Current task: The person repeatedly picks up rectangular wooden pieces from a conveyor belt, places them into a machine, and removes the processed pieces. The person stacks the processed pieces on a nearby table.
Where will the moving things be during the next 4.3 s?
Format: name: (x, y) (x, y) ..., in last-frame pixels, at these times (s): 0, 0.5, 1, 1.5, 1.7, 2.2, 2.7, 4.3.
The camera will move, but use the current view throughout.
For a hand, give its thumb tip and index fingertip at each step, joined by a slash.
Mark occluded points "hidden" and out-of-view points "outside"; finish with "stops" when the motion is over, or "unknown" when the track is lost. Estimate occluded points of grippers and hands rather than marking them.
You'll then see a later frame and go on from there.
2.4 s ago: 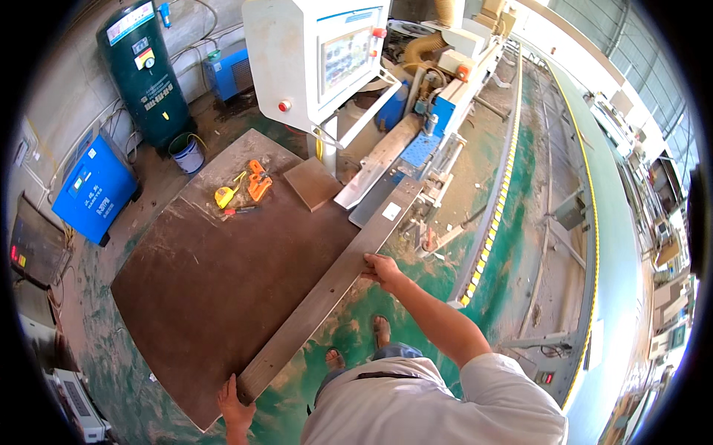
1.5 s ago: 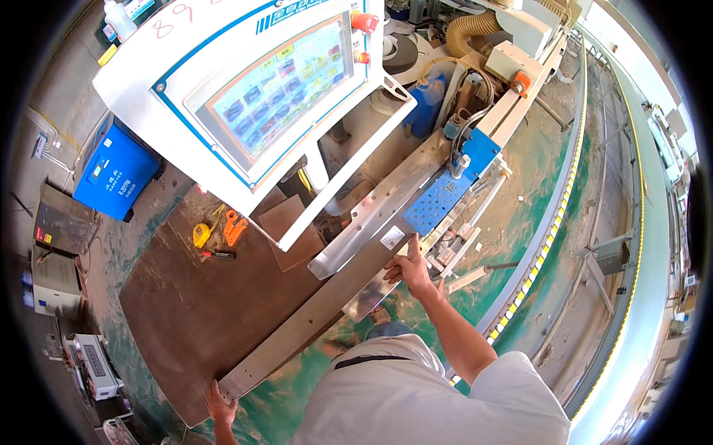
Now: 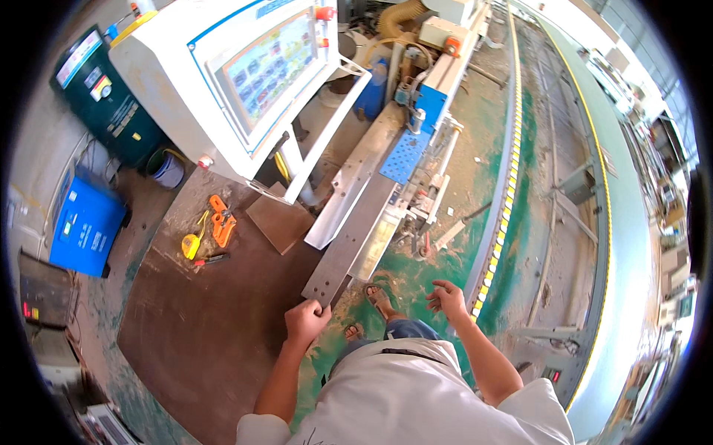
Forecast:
brown wooden panel with white label: hidden outside outside outside outside outside outside (396, 238)
left hand: (328, 307)/(316, 315) (347, 254)/(335, 258) (440, 338)/(429, 334) outside/(492, 444) outside outside outside (329, 327)/(329, 326)
right hand: (437, 290)/(433, 282) (467, 369)/(466, 361) outside outside outside outside outside (414, 207)/(410, 211)

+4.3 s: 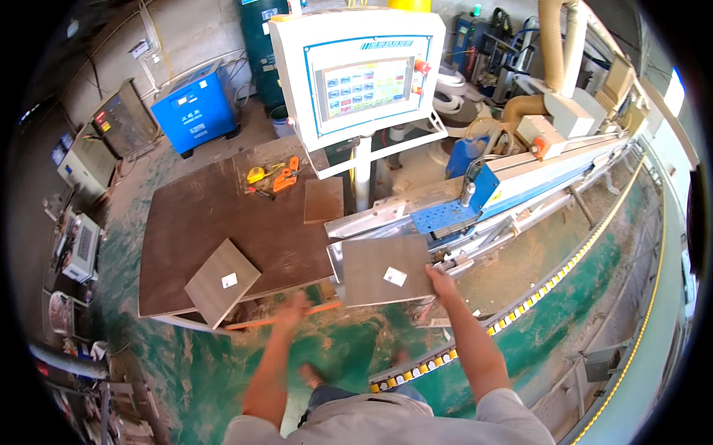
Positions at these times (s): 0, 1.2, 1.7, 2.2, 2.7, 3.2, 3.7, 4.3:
brown wooden panel with white label: (385, 269) (471, 235) (497, 226) (513, 220) (513, 220) hidden hidden hidden
brown wooden panel with white label: (223, 283) (223, 283) (223, 283) (223, 283) (222, 283) (338, 297) (397, 265) (438, 245)
left hand: (292, 298)/(295, 301) (399, 257)/(397, 269) (443, 238)/(440, 251) (320, 327)/(322, 326) (220, 317)/(223, 312) (310, 330)/(312, 323) (361, 288)/(367, 290) (388, 266)/(389, 271)
right hand: (427, 266)/(424, 270) (482, 239)/(474, 251) (503, 247)/(495, 252) (493, 311)/(490, 314) (398, 324)/(398, 324) (397, 302)/(389, 306) (431, 289)/(445, 282) (447, 273)/(466, 260)

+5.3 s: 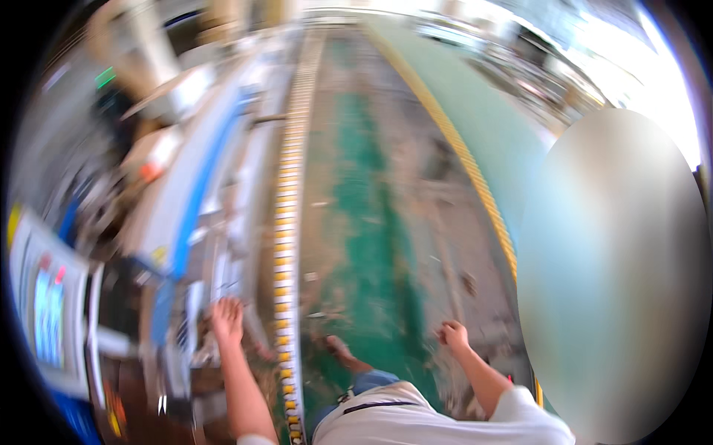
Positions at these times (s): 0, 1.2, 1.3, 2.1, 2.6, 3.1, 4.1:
brown wooden panel with drilled holes: hidden outside outside (449, 426) (236, 411) (194, 366) (202, 288)
left hand: (215, 305)/(223, 304) outside outside outside (237, 441)/(239, 434) (195, 401)/(202, 397) (189, 323)/(196, 324)
right hand: (439, 328)/(435, 325) outside outside (487, 444)/outside (280, 385)/(283, 386) (214, 325)/(222, 332) (223, 245)/(225, 252)

